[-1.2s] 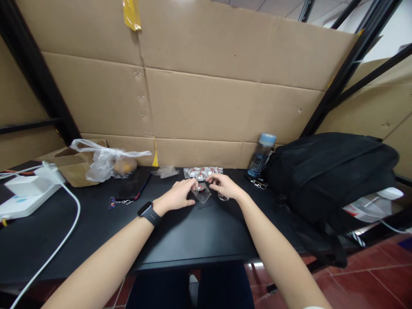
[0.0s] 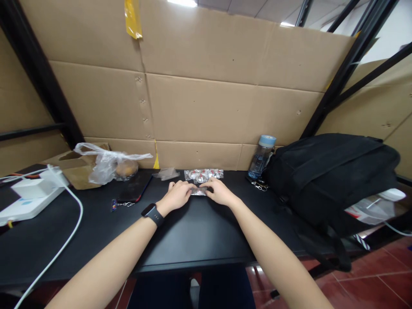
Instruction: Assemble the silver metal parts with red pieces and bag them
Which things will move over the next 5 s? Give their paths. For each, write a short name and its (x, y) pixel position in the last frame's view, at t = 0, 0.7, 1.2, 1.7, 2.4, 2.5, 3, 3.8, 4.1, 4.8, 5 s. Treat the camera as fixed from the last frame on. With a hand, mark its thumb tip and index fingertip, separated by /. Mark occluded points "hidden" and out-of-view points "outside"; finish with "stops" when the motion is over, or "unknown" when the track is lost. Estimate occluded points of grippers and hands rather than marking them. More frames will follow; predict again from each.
small clear bag of silver and red parts: (199, 191) (197, 189) (198, 189) (213, 181) stops
round silver metal disc: hidden hidden hidden (224, 196) (223, 196) (222, 196) (220, 187) (206, 184) stops
small red piece: hidden hidden hidden hidden (175, 202) (177, 201) (184, 197) (192, 183) (194, 183) stops
left hand: (191, 190)/(197, 189) (193, 188)/(193, 190) (193, 189)/(194, 190) (181, 184)/(186, 184) (174, 199)/(174, 201) (175, 198)/(175, 201) (183, 196)/(181, 198) (194, 185)/(195, 186) (195, 183)/(196, 185) stops
right hand: (207, 192)/(199, 187) (205, 191)/(201, 185) (203, 190)/(202, 184) (218, 181)/(217, 176) (224, 205)/(220, 195) (224, 204)/(220, 194) (219, 196)/(215, 185) (202, 193)/(200, 178) (197, 192)/(198, 177) (196, 192)/(201, 181) (197, 189)/(201, 184)

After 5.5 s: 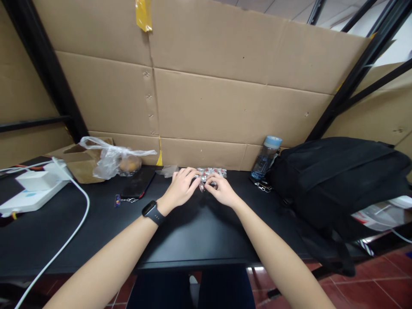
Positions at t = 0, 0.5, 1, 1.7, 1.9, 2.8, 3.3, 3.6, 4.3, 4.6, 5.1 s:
round silver metal disc: (203, 185) (201, 195) (203, 198) stops
round silver metal disc: hidden hidden (226, 195) (223, 184) (214, 181) (209, 181) (212, 183) (208, 184) (198, 191) (197, 189) (192, 186)
small red piece: (201, 186) (201, 193) (203, 196) (203, 196) (203, 196) (203, 196) (203, 196) (203, 196) hidden hidden hidden
small red piece: hidden hidden (181, 200) (193, 184) (197, 181) (200, 181) (203, 182) (205, 182) hidden hidden hidden
left hand: (200, 180)/(202, 178) (193, 184)/(196, 183) (182, 200)/(182, 200) (194, 185)/(193, 186) (198, 182)/(198, 183) (200, 181)/(200, 182) (202, 182)/(203, 183) (205, 186)/(207, 181) (201, 197)/(203, 192) (201, 192)/(202, 190) (192, 183)/(192, 186)
right hand: (204, 186)/(205, 188) (205, 190)/(205, 192) (224, 202)/(220, 190) (220, 192)/(216, 182) (207, 188)/(207, 177) (204, 184)/(205, 183) (205, 183)/(204, 186) (204, 188)/(204, 189) (205, 194)/(204, 195) (205, 190)/(204, 191) (203, 201)/(200, 198)

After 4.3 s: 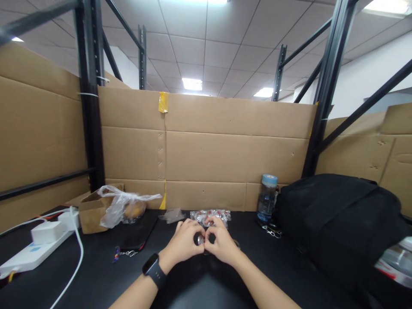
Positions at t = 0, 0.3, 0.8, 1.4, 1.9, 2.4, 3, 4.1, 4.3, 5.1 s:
round silver metal disc: (205, 248) (205, 248) (203, 250) (212, 223) (207, 228) (205, 232) (206, 234) (213, 222) (217, 219) (221, 219)
round silver metal disc: (200, 239) (199, 236) (194, 232) (196, 221) (201, 227) (202, 232) (203, 233) (211, 222) (215, 219) (219, 219)
small clear plastic bag: hidden hidden hidden hidden hidden hidden hidden (170, 215) (172, 206) (205, 238)
left hand: (204, 247)/(205, 240) (203, 240)/(205, 237) (194, 229)/(194, 232) (197, 222)/(197, 224) (201, 227)/(203, 228) (201, 227)/(203, 232) (202, 229)/(202, 234) (164, 217)/(164, 219) (167, 212)/(168, 212) (198, 255)/(199, 252)
right hand: (207, 242)/(206, 243) (207, 237)/(206, 239) (206, 252)/(203, 247) (209, 224)/(209, 225) (207, 227)/(206, 224) (205, 228)/(203, 221) (204, 230)/(203, 221) (209, 229)/(208, 213) (213, 224)/(212, 210) (215, 226)/(214, 211)

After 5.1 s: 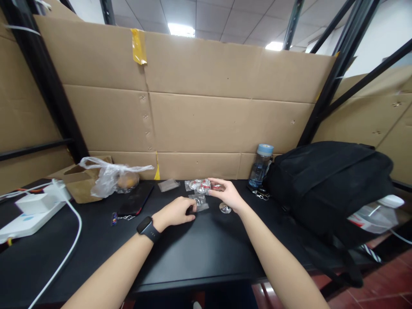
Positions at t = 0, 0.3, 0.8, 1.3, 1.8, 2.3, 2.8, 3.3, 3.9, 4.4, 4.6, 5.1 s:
round silver metal disc: (215, 186) (216, 196) (211, 207) (208, 206) (207, 206) (205, 208) (211, 209) (212, 209) (213, 208) (210, 205) (210, 207) (206, 201)
round silver metal disc: (212, 186) (214, 196) (210, 207) (206, 206) (205, 207) (203, 208) (209, 209) (210, 209) (211, 209) (209, 206) (208, 208) (205, 202)
left hand: (193, 216)/(194, 214) (196, 219)/(204, 216) (194, 221)/(204, 217) (191, 222)/(203, 218) (192, 222)/(204, 218) (192, 222)/(205, 218) (189, 222)/(201, 217) (191, 222)/(203, 216) (193, 223)/(205, 216) stops
right hand: (209, 192)/(208, 180) (209, 205)/(209, 197) (209, 218)/(210, 213) (204, 214)/(205, 209) (205, 216)/(203, 209) (205, 218)/(197, 203) (209, 219)/(207, 211) (212, 206)/(205, 198) (210, 218)/(210, 212) (206, 216)/(208, 208) (208, 216)/(206, 210) (203, 209)/(205, 199)

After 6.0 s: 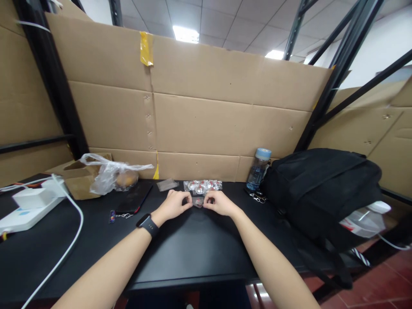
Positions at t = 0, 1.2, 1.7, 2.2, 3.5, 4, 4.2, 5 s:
small clear plastic bag: (198, 202) (199, 201) (198, 199) (194, 193) stops
small clear plastic bag: hidden hidden hidden hidden (169, 181) (174, 175) (179, 174) (203, 206)
left hand: (194, 204)/(191, 205) (193, 197)/(192, 202) (194, 200)/(194, 201) (186, 192)/(187, 193) (166, 177)/(166, 179) (168, 175)/(169, 174) (178, 181)/(178, 180) (178, 214)/(179, 215)
right hand: (204, 206)/(205, 207) (203, 203)/(201, 202) (203, 200)/(203, 198) (199, 199)/(195, 193) (222, 209)/(219, 200) (223, 206)/(219, 196) (222, 205)/(218, 196) (218, 204)/(214, 194)

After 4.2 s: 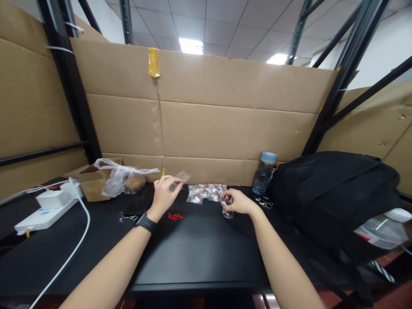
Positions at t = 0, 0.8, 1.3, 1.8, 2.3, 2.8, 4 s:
small clear plastic bag: (182, 178) (205, 209) stops
round silver metal disc: (226, 201) (223, 200) (218, 199) (209, 198) (208, 198) (206, 198) (198, 205)
small red piece: hidden hidden (185, 205) (196, 198) (197, 196) (199, 195) (202, 201)
left hand: (182, 184)/(183, 184) (182, 217)/(183, 218) (187, 208)/(187, 209) (199, 200)/(201, 198) (199, 198)/(201, 198) (200, 196)/(201, 196) (206, 211)/(207, 200)
right hand: (226, 210)/(222, 200) (222, 208)/(218, 198) (215, 208)/(211, 197) (204, 206)/(204, 192) (201, 207)/(205, 196) (204, 197)/(201, 201) (208, 200)/(207, 202)

